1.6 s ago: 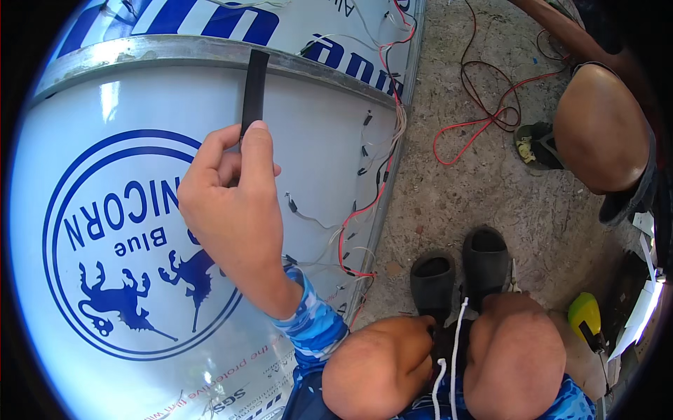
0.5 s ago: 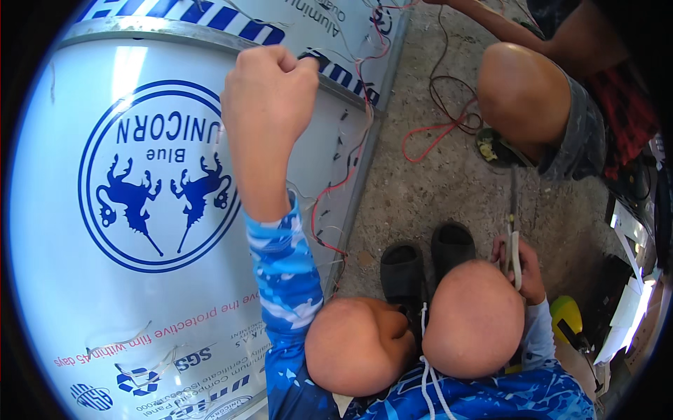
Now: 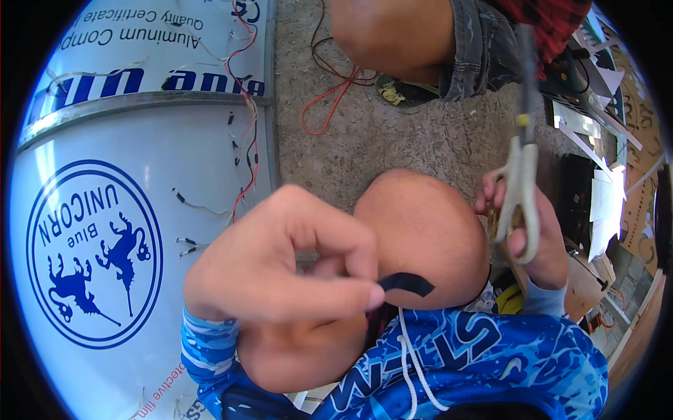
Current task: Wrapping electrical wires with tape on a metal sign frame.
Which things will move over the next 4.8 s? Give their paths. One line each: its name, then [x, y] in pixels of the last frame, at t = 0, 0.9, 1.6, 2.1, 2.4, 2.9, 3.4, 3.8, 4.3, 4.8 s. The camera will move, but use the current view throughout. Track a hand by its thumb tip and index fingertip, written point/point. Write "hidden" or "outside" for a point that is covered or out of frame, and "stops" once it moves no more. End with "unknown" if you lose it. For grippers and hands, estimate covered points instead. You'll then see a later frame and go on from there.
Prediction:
black electrical tape roll: [308, 265] [349, 238] [347, 298] [345, 307] [344, 286] [370, 226] [377, 173] [396, 190] [390, 212] [364, 184]
white-handled scissors: [523, 152] [584, 186] [381, 51] [583, 265] [510, 198] [537, 170] [556, 362] [543, 205] [556, 169] [558, 173]
left hand: [365, 315]/[344, 316] [392, 273]/[372, 272] [364, 351]/[359, 325] [377, 345]/[365, 326] [368, 323]/[359, 308] [376, 252]/[394, 223] [399, 188]/[406, 161] [389, 216]/[378, 199] [389, 229]/[380, 216] [378, 183]/[369, 170]
right hand: [522, 246]/[498, 187] [438, 311]/[524, 145] [387, 169]/[424, 114] [449, 398]/[524, 267] [416, 301]/[497, 215] [460, 246]/[523, 181] [417, 409]/[491, 328] [494, 207]/[539, 194] [492, 206]/[539, 183] [491, 203]/[547, 199]

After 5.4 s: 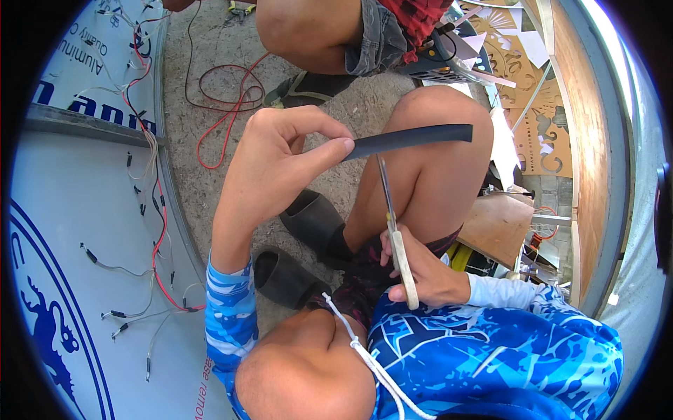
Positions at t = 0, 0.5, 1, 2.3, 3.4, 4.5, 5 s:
black electrical tape roll: [298, 159] [300, 150] [289, 149] hidden hidden [344, 140] [341, 147]
white-handled scissors: [394, 233] [377, 208] [372, 200] [470, 67] [463, 88] [396, 252] [384, 225]
strip of black tape: hidden [418, 136] [413, 135] [443, 173] stops
strip of black tape: hidden hidden hidden hidden [426, 206] [419, 119] [427, 122]
left hand: [341, 146]/[340, 142] [335, 148]/[333, 143] [325, 147]/[321, 143] [440, 153]/[419, 146] [369, 180]/[350, 136] [363, 108]/[369, 118] [375, 110]/[381, 120]
right hand: [380, 300]/[386, 248] [366, 288]/[370, 235] [353, 278]/[373, 233] [458, 156]/[436, 127] [480, 194]/[450, 143] [379, 321]/[384, 250] [357, 297]/[375, 245]

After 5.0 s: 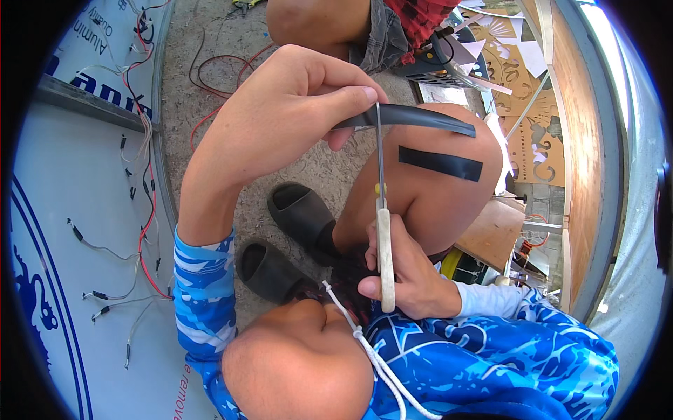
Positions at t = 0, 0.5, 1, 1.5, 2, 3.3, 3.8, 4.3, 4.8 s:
black electrical tape roll: [345, 123] [345, 120] [352, 122] [271, 118] [223, 208] [223, 216] stops
white-handled scissors: [382, 210] [381, 204] [379, 184] [357, 205] [592, 207] [303, 155] stops
strip of black tape: [426, 118] [426, 116] [428, 118] [435, 135] [435, 135] [242, 293] [182, 169] [184, 143] [155, 108]
left hand: [377, 97]/[382, 109] [373, 91]/[385, 64] [380, 92]/[389, 66] [299, 109]/[299, 74] [238, 209]/[228, 195] outside/[191, 377] [173, 184]/[171, 184] [175, 145]/[175, 153] [150, 115]/[147, 122]
right hand: [350, 288]/[369, 238] [348, 287]/[371, 242] [346, 271]/[365, 227] [339, 283]/[357, 241] [620, 240]/[566, 252] [325, 161]/[326, 150] [193, 176]/[175, 169] [176, 146]/[164, 156] [154, 122]/[149, 120]

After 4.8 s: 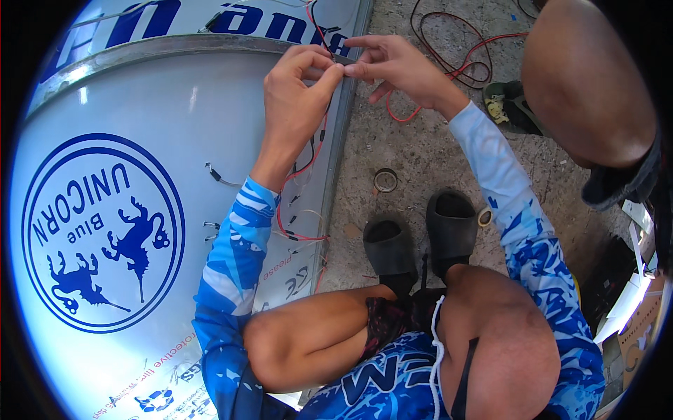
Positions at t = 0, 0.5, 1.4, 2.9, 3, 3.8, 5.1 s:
strip of black tape: [344, 62] [358, 67] [357, 71] [349, 66] [349, 66] hidden [318, 73]
red, black and white wire bundle: [330, 82] [345, 80] [337, 92] [326, 95] [326, 96] [335, 95] [340, 92]
left hand: [338, 65]/[333, 67] [338, 64]/[338, 60] [327, 66]/[326, 60] [310, 40]/[317, 43] [307, 38]/[314, 41] [285, 32]/[276, 31] [290, 58]/[281, 60]
right hand: [343, 71]/[341, 58] [346, 67]/[344, 72] [347, 57]/[340, 68] [331, 80]/[333, 50] [331, 80]/[338, 53] [349, 81]/[339, 76] [347, 61]/[341, 58]

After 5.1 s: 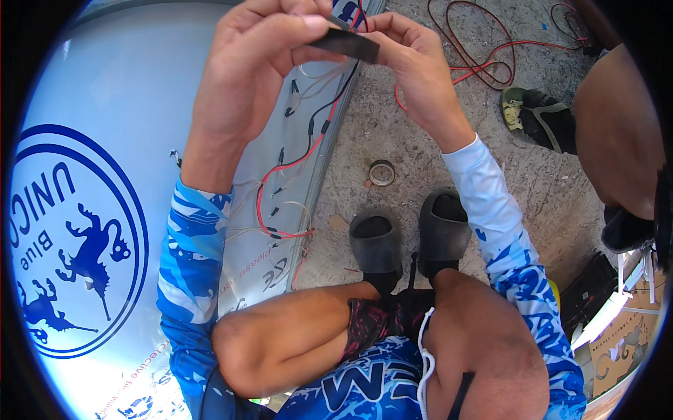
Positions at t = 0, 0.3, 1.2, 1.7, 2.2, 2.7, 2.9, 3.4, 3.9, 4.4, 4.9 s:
strip of black tape: [345, 44] [318, 29] [308, 11] [311, 33] [303, 34] [269, 11] [267, 31] [264, 82] [322, 47] [317, 41] [335, 44]
red, black and white wire bundle: [348, 71] [350, 63] [347, 56] [339, 67] [338, 67] [352, 67] [341, 64] [340, 60] [347, 62] [345, 65] [345, 72]
left hand: [301, 18]/[287, 20] [326, 36]/[298, 23] [342, 35]/[290, 8] [315, 29]/[283, 2] [309, 30]/[282, 4] [323, 12]/outside outside/[257, 24] [189, 53]/[223, 70] [292, 42]/[309, 30] [308, 54]/[313, 32] [343, 49]/[340, 49]
right hand: [364, 36]/[356, 32] [362, 36]/[356, 33] [354, 28]/[347, 26] [358, 37]/[359, 35] [361, 44]/[362, 45] [370, 41]/[353, 41] [362, 35]/[353, 39] [354, 35]/[330, 32] [352, 23]/[329, 25] [342, 25]/[326, 27] [339, 38]/[334, 29]

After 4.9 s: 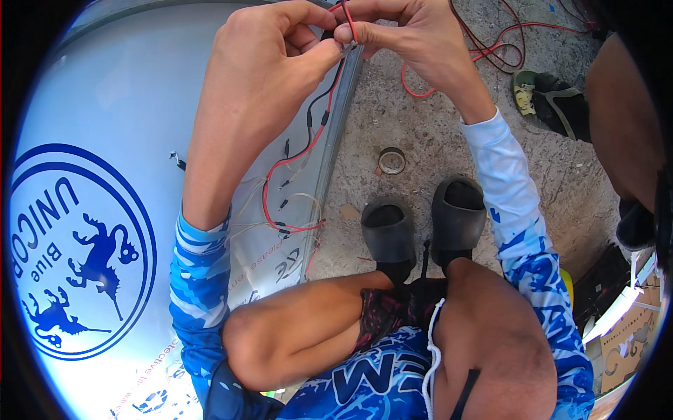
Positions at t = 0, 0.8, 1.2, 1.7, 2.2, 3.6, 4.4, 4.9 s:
strip of black tape: [329, 33] [332, 36] [342, 36] [345, 22] [338, 21] [328, 22] [330, 32] [299, 27]
red, black and white wire bundle: [343, 61] [341, 59] [346, 58] [346, 50] [339, 47] [330, 51] [327, 62] [318, 61]
left hand: [337, 38]/[335, 37] [335, 42]/[331, 32] [336, 49]/[332, 39] [330, 26]/[319, 19] [325, 8]/[312, 18] [289, 23]/outside [297, 30]/outside [256, 36]/[257, 13]
right hand: [332, 26]/[328, 18] [348, 24]/[353, 19] [360, 30]/[357, 24] [369, 22]/[356, 22] [363, 18]/[346, 18] [355, 24]/[333, 21] [344, 30]/[325, 32] [340, 32]/[320, 28]

